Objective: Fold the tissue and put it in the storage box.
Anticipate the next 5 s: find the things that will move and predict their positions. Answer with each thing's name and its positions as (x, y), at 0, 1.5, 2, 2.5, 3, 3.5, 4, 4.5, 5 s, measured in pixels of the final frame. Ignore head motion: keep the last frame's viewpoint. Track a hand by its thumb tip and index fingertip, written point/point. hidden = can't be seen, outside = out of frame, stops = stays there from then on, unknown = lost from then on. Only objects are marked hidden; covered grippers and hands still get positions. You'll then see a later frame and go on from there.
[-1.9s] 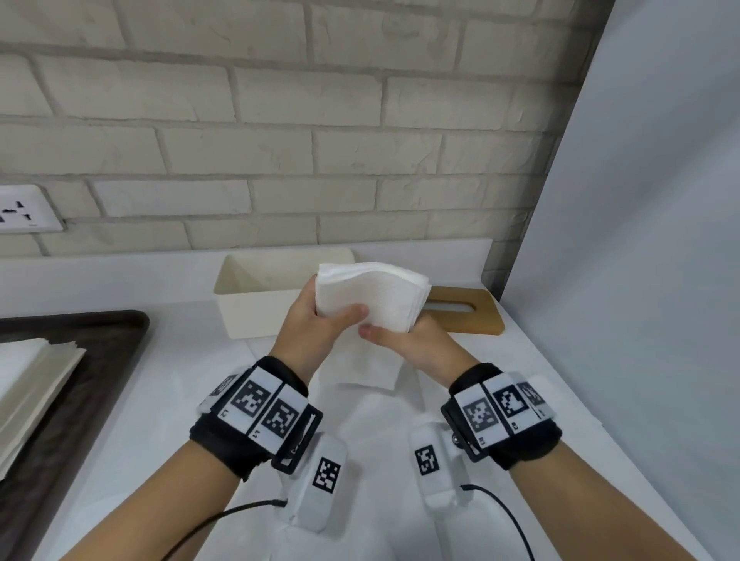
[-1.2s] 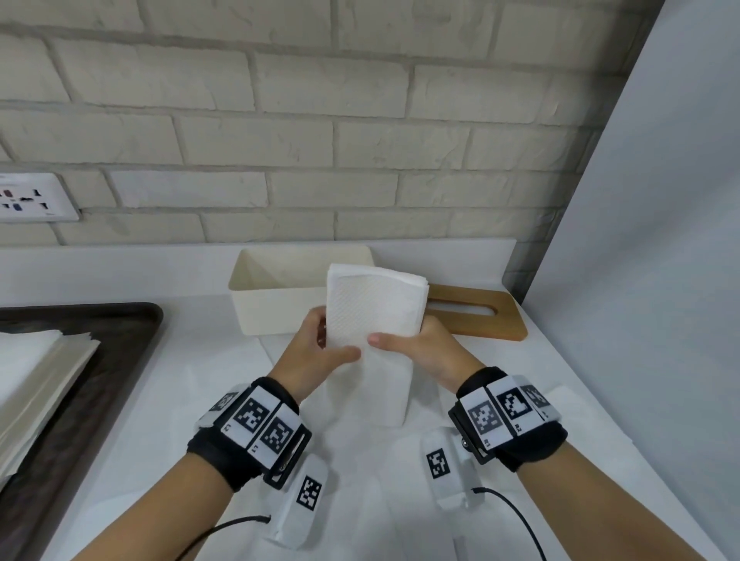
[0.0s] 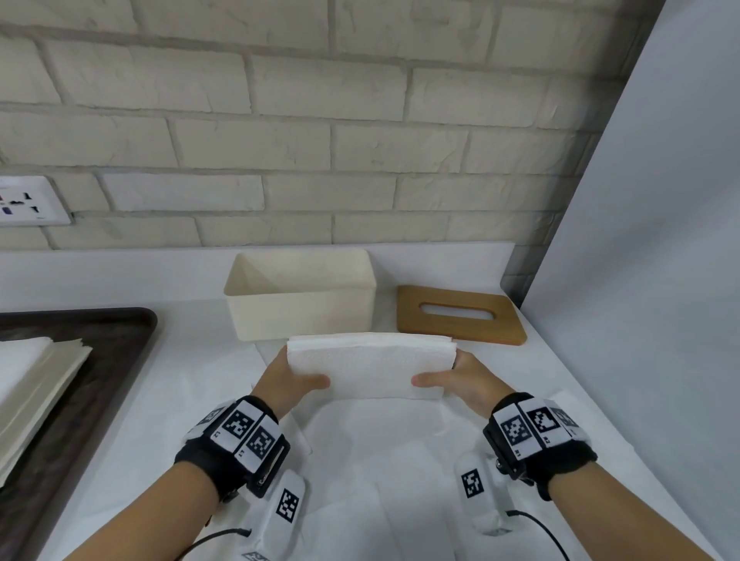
white tissue stack: (371, 365) (304, 287) hidden hidden hidden hidden hidden hidden hidden
white tissue stack: hidden (238, 447) (238, 447) (239, 456) (264, 423) (208, 443) (228, 429) (319, 401) (272, 396)
left hand: (334, 381)/(318, 349) (253, 274)/(252, 282) (205, 367)/(182, 367) (194, 455)/(163, 460) (226, 377)/(209, 421) (151, 428)/(155, 431) (167, 409)/(184, 398) (259, 368)/(283, 365) (240, 391)/(248, 382)
right hand: (411, 383)/(412, 356) (345, 268)/(357, 261) (315, 357)/(327, 356) (221, 465)/(244, 454) (244, 399)/(245, 383) (251, 406)/(284, 386) (300, 344)/(313, 335) (315, 392)/(310, 383) (266, 396)/(271, 401)

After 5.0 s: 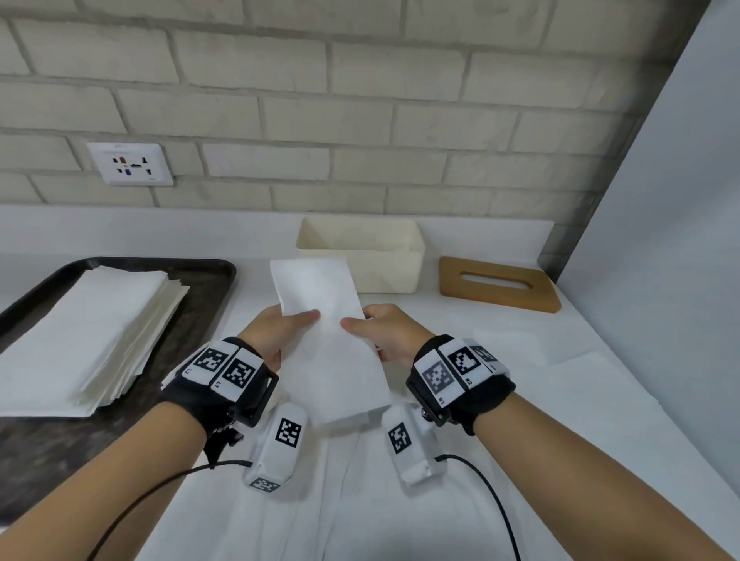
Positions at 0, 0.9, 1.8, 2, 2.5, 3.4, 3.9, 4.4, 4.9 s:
white tissue stack: (330, 339) (191, 360) (339, 343) (336, 332) (306, 295) (345, 359) (334, 355) (346, 337) (341, 344)
left hand: (320, 314)/(323, 312) (158, 343)/(166, 337) (307, 289)/(325, 293) (300, 256)/(326, 271) (253, 225)/(265, 252) (296, 291)/(329, 308) (320, 308)/(326, 310) (322, 335)/(323, 316) (292, 347)/(285, 321)
right hand: (341, 319)/(343, 325) (267, 420)/(273, 391) (352, 259)/(341, 243) (345, 257)/(339, 240) (347, 256)/(353, 250) (346, 320)/(343, 325) (328, 294)/(342, 298) (354, 290)/(351, 276) (386, 356)/(380, 323)

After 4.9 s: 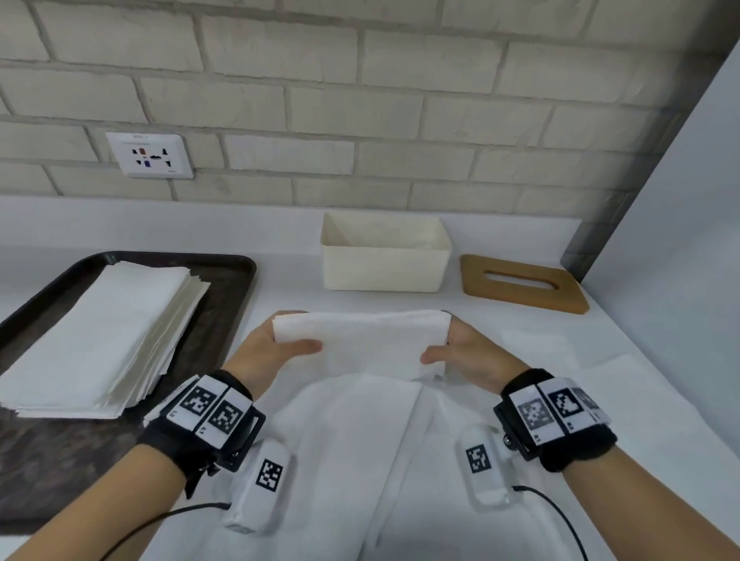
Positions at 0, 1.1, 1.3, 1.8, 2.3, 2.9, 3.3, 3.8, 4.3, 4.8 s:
white tissue stack: (363, 344) (366, 304) (381, 235) (386, 225) (383, 248) hidden hidden hidden hidden hidden
white tissue stack: (347, 457) (347, 457) (347, 457) (347, 457) (347, 457) (347, 457) (342, 438) (354, 370) (381, 369) (376, 380)
left hand: (324, 348)/(316, 321) (329, 302)/(325, 295) (347, 216)/(340, 216) (348, 223)/(333, 213) (351, 238)/(338, 232) (346, 356)/(317, 328) (347, 426)/(314, 377) (347, 349)/(336, 323) (338, 342)/(348, 337) (335, 351)/(354, 361)
right hand: (419, 358)/(412, 323) (402, 308)/(399, 301) (411, 251)/(405, 239) (419, 231)/(423, 226) (416, 235)/(427, 222) (393, 350)/(399, 316) (387, 408)/(405, 362) (396, 348)/(416, 329) (420, 346)/(423, 342) (398, 332)/(396, 327)

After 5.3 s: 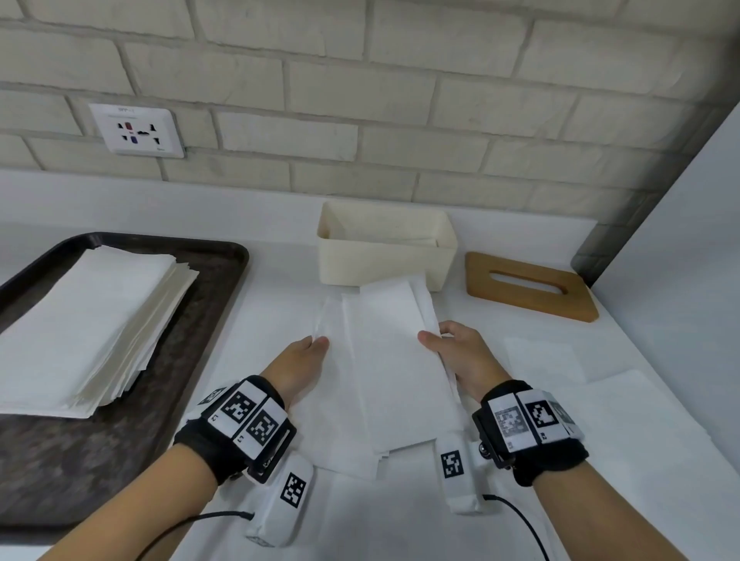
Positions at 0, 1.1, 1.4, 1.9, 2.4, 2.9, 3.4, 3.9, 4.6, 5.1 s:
white tissue stack: (387, 370) (358, 374) (338, 368) (356, 367) (349, 359) (397, 359) (372, 348) (370, 352) (381, 347) (379, 345)
left hand: (319, 336)/(316, 340) (330, 332)/(335, 341) (305, 327)/(310, 335) (324, 327)/(339, 337) (346, 332)/(347, 319) (371, 348)/(375, 337) (335, 340)/(332, 312) (351, 354)/(342, 326) (351, 360)/(346, 330) (352, 350)/(342, 326)
right hand: (417, 333)/(419, 337) (392, 341)/(402, 358) (442, 318)/(429, 326) (386, 346)/(384, 353) (377, 340)/(388, 343) (431, 358)/(426, 342) (439, 351)/(437, 337) (427, 357)/(419, 337) (450, 360)/(444, 332) (460, 362)/(440, 333)

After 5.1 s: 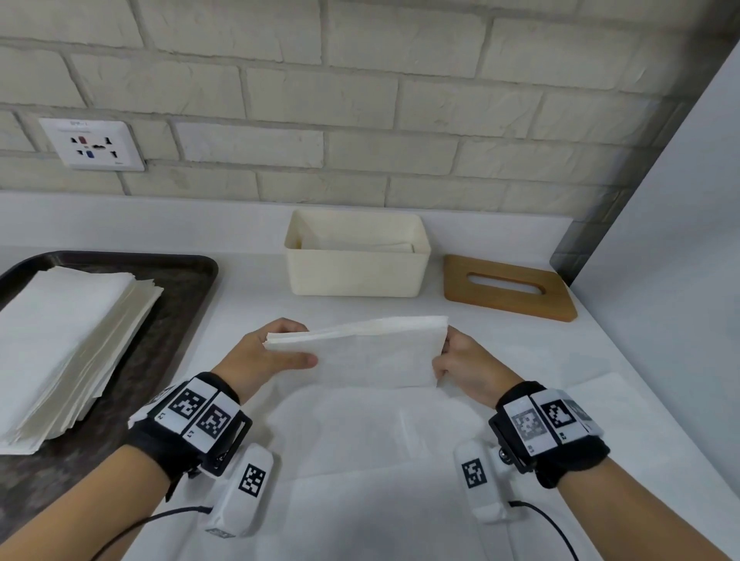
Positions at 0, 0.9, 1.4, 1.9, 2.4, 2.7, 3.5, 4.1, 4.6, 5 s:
white tissue stack: (361, 353) (375, 303) (366, 206) (359, 238) hidden hidden hidden hidden hidden hidden
white tissue stack: hidden hidden hidden hidden hidden (520, 448) (504, 388) (511, 369) (449, 388) (431, 402)
left hand: (318, 365)/(308, 341) (342, 326)/(334, 306) (313, 215)/(308, 211) (311, 242)/(305, 223) (409, 301)/(405, 292) (460, 399)/(445, 363) (493, 360)/(472, 338) (468, 319)/(483, 323) (417, 370)/(421, 365) (401, 389)/(394, 374)
right hand: (435, 372)/(412, 342) (404, 316)/(399, 303) (400, 227)/(403, 213) (392, 251)/(397, 248) (484, 310)/(492, 292) (565, 464)/(575, 434) (651, 506)/(662, 477) (528, 336)/(512, 326) (534, 372)/(541, 380) (535, 418)/(575, 384)

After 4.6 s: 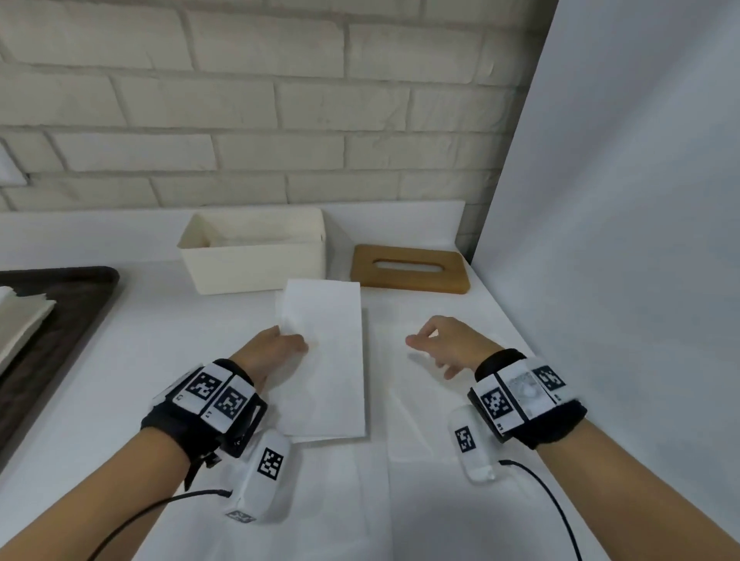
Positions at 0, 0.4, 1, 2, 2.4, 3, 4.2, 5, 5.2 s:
white tissue stack: (324, 359) (321, 377) (333, 383) (304, 340) (289, 341) (301, 318) (268, 370) (247, 377) (243, 375)
left hand: (303, 348)/(311, 344) (297, 370)/(297, 358) (312, 371)/(326, 364) (276, 304)/(297, 314) (291, 325)/(308, 303) (249, 327)/(246, 318) (196, 387)/(197, 380) (199, 386)/(211, 376) (194, 388)/(199, 363)
right hand: (407, 337)/(418, 344) (417, 379)/(458, 346) (464, 407)/(442, 352) (325, 319)/(319, 314) (314, 300)/(342, 259) (353, 314)/(351, 301) (352, 373)/(335, 348) (308, 373)/(306, 356) (316, 357)/(318, 335)

